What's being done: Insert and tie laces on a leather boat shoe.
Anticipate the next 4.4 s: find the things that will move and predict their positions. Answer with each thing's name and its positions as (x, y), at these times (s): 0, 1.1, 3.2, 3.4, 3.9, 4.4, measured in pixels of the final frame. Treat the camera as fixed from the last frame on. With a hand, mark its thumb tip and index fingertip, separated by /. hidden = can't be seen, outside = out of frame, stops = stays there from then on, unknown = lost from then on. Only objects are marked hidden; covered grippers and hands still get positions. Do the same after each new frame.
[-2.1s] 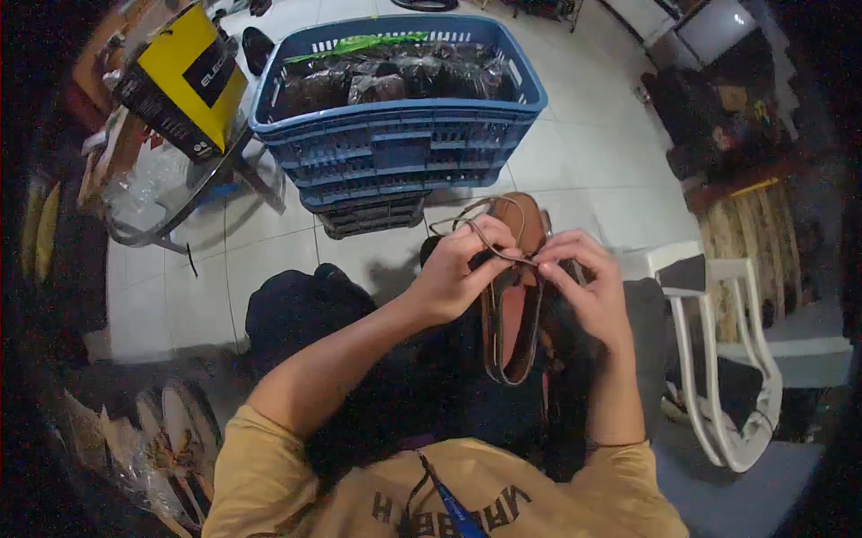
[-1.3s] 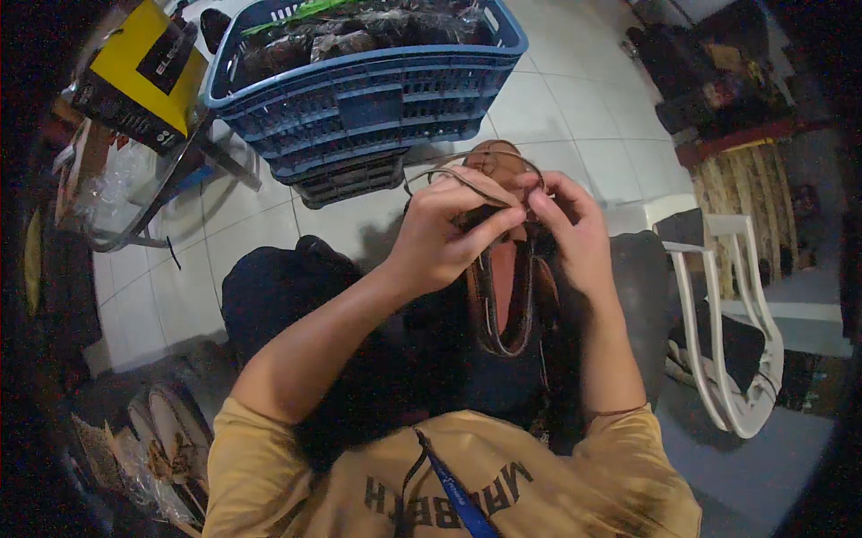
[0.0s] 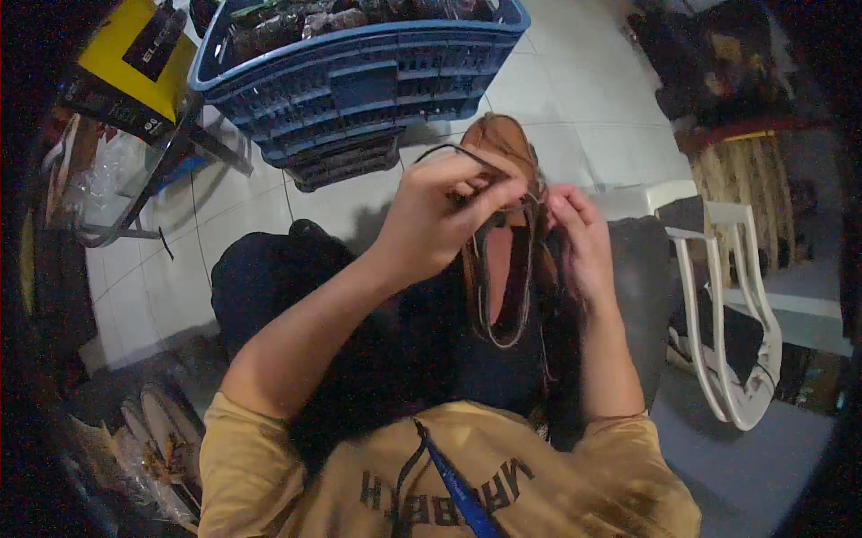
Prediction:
brown leather boat shoe: (504, 234) (501, 237) (497, 239) (498, 240) (498, 238) (481, 213)
brown leather lace: (496, 171) (532, 165) (553, 185) (553, 191) (546, 190) (541, 166)
left hand: (508, 191)/(509, 183) (511, 171)/(508, 157) (512, 207)/(517, 189) (516, 210)/(519, 190) (522, 210)/(520, 190) (503, 171)/(489, 156)
right hand: (553, 198)/(538, 196) (544, 181)/(562, 139) (549, 196)/(562, 174) (546, 196)/(563, 155) (550, 213)/(564, 191) (624, 213)/(636, 203)

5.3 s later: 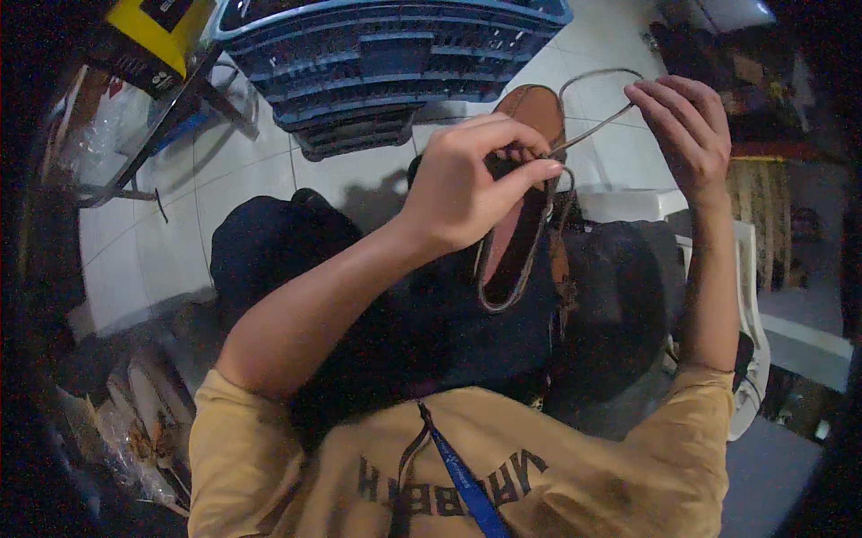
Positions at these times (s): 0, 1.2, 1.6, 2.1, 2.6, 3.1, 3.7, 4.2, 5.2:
brown leather lace: (593, 129) (601, 159) (605, 150) (602, 149) (605, 154) (616, 156) (626, 196) (612, 178) (565, 145)
left hand: (549, 171)/(538, 154) (544, 168)/(534, 152) (542, 164)/(533, 148) (536, 161)/(528, 147) (536, 160)/(528, 147) (538, 164)/(529, 150) (533, 178)/(537, 160) (539, 174)/(541, 156) (547, 166)/(537, 144)
right hand: (652, 114)/(633, 82) (675, 172)/(669, 180) (680, 177)/(684, 181) (688, 181)/(678, 156) (702, 196)/(690, 162) (716, 196)/(704, 161) (711, 128)/(714, 104) (592, 86)/(594, 78) (602, 180)/(603, 154)

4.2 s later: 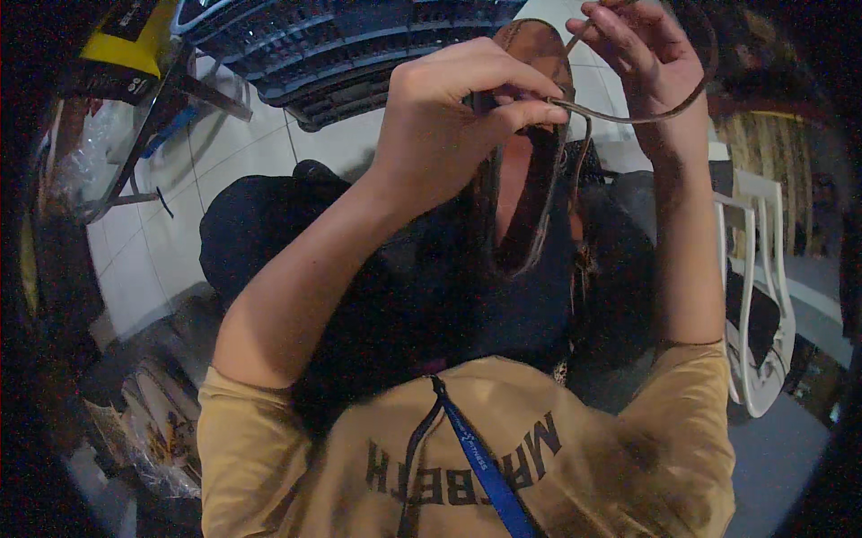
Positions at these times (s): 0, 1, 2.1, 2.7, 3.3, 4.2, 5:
brown leather lace: (633, 120) (574, 83) (549, 202) (561, 143) (559, 126) (551, 142) (553, 137)
left hand: (545, 117)/(546, 95) (555, 107)/(541, 84) (553, 98)/(540, 84) (544, 109)/(538, 88) (545, 116)/(539, 94) (547, 120)/(548, 95) (539, 96)/(538, 87)
right hand: (598, 14)/(600, 7) (621, 122)/(620, 91) (556, 405)/(546, 389) (580, 103)/(566, 79) (563, 152)/(606, 47) (557, 153)/(592, 48) (568, 184)/(577, 168)

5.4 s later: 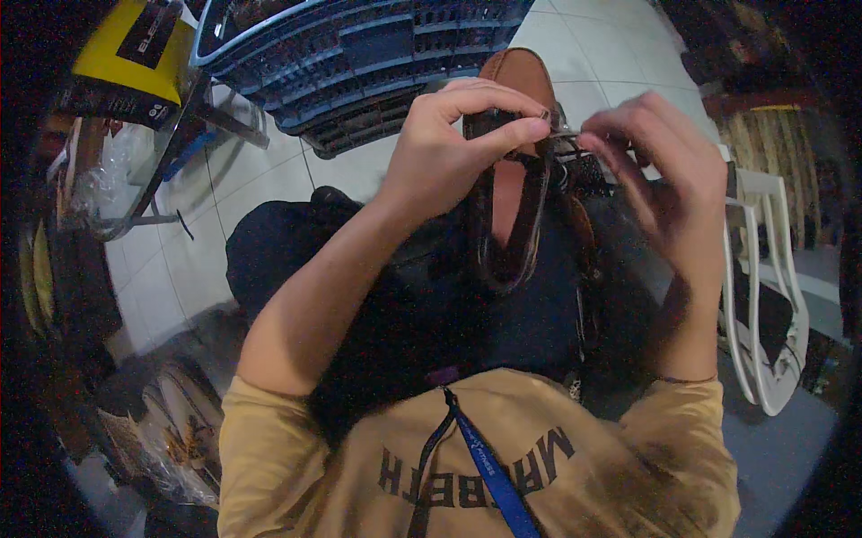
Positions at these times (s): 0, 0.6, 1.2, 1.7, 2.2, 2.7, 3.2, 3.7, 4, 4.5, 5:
brown leather boat shoe: (512, 171) (506, 174) (506, 169) (499, 164) (494, 166) (511, 170) stops
brown leather lace: (566, 134) (565, 96) (553, 142) (607, 201) (663, 209) (591, 138) (558, 134) (554, 127) (579, 99) (552, 122) (566, 137)
left hand: (538, 132)/(534, 115) (534, 138)/(526, 123) (529, 118)/(519, 106) (518, 110)/(516, 103) (514, 111)/(504, 106) (538, 135)/(525, 117) (537, 145)/(532, 122) (539, 141)/(530, 120) (536, 138)/(527, 115) (532, 134)/(520, 114) (532, 119)/(522, 103)
right hand: (595, 139)/(602, 125) (634, 75)/(631, 69) (567, 177)/(572, 118) (704, 355)/(695, 358) (758, 348)/(766, 316) (628, 194)/(623, 153) (568, 145)/(563, 116) (562, 130)/(558, 116) (640, 130)/(653, 86) (594, 139)/(604, 105) (611, 194)/(588, 170)

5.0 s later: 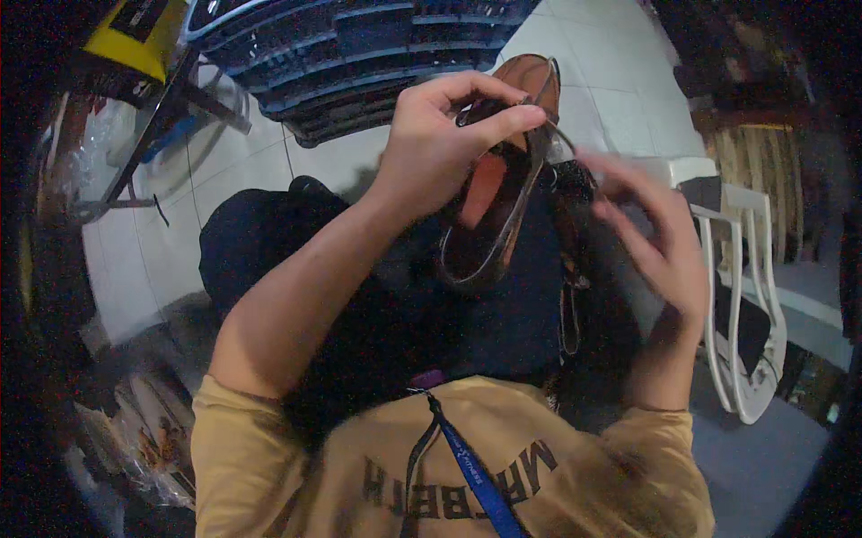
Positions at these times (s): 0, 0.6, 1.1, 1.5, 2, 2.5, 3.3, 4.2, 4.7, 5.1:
brown leather lace: (566, 143) (634, 199) (658, 210) (609, 224) (608, 168) (654, 171) (564, 141) (554, 147) (555, 144) (553, 137)
left hand: (533, 121)/(523, 104) (536, 122)/(523, 111) (532, 128)/(522, 113) (539, 138)/(529, 117) (538, 122)/(529, 111) (537, 133)/(529, 113) (538, 148)/(536, 121) (535, 150)/(534, 123) (530, 138)/(535, 120) (528, 139)/(530, 114)
right hand: (606, 203)/(586, 177) (727, 372)/(726, 349) (766, 413)/(777, 375) (706, 240)/(700, 175) (794, 265)/(809, 231) (829, 320)/(842, 309) (578, 145)/(575, 127) (560, 131)/(569, 129) (554, 137)/(569, 140) (548, 128)/(563, 132)

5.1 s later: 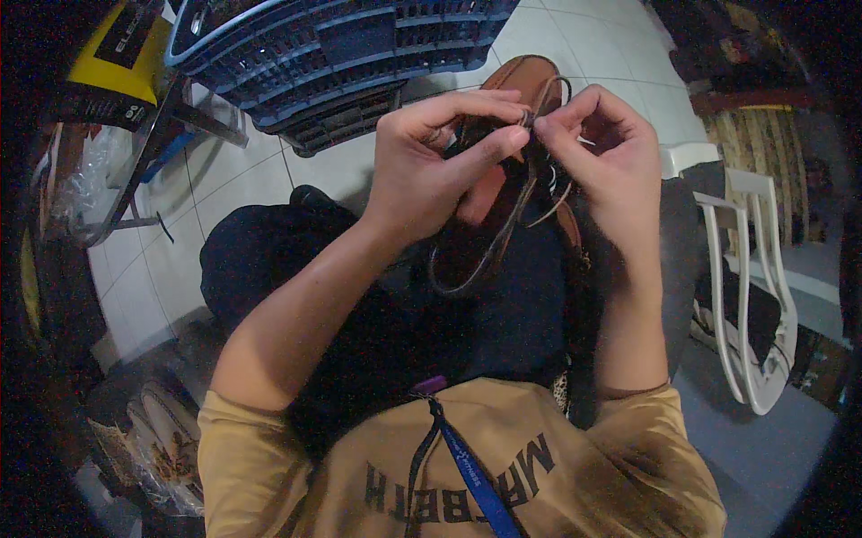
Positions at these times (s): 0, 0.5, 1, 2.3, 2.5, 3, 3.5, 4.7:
brown leather boat shoe: (496, 179) (493, 176) (538, 197) (538, 186) (541, 187) (525, 186) (527, 193) (529, 197)
brown leather lace: (541, 134) (528, 127) (562, 144) (458, 107) (421, 100) (546, 142) (549, 149) (576, 125)
left hand: (515, 138)/(517, 112) (505, 114)/(511, 95) (546, 143)/(546, 127) (268, 64)/(287, 21) (187, 78)/(210, 37) (231, 72)/(223, 51) (524, 149)/(540, 129) (542, 172)/(552, 142)
right hand: (535, 125)/(552, 128) (534, 124)/(539, 108) (564, 153)/(569, 131) (561, 168)/(563, 136) (554, 169)/(559, 139) (527, 165)/(544, 126) (546, 164)/(553, 109) (583, 128)/(585, 86)

